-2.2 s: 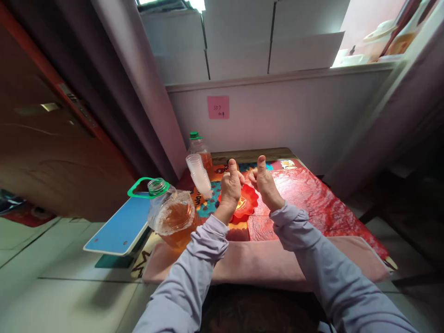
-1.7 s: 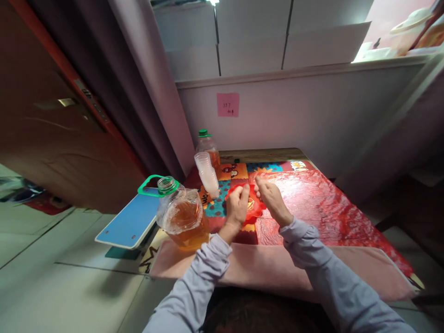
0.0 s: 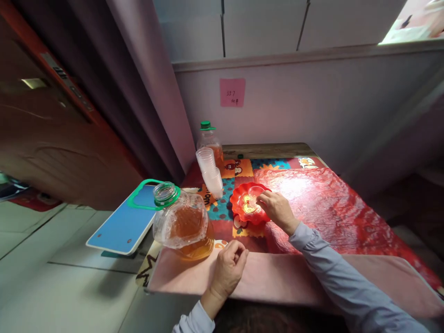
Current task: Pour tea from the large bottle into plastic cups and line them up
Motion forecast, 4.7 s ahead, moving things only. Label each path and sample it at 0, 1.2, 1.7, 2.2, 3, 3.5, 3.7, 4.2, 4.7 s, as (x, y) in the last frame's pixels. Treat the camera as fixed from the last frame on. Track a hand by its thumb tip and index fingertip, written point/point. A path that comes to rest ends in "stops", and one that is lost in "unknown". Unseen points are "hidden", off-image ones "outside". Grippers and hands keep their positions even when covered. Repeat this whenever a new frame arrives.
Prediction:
large open tea bottle with green handle: (182, 225) hidden (183, 227) (210, 215) (214, 221) (209, 222) (205, 222) (202, 217) (207, 215)
right hand: (257, 201)/(257, 204) (273, 198)/(277, 192) (280, 194)/(288, 184) (214, 242)/(224, 192) (234, 204)/(232, 193) (222, 208)/(222, 197) (219, 206)/(218, 193) (236, 196)/(228, 188) (244, 195)/(232, 187)

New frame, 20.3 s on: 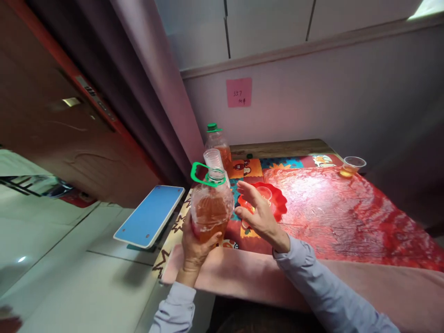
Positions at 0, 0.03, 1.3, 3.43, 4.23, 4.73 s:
left hand: (219, 231)/(192, 210) (220, 231)/(193, 210) (195, 221)/(199, 218) unknown
right hand: (232, 209)/(234, 184) (230, 208)/(233, 183) (244, 198)/(238, 187) (251, 190)/(240, 189) stops

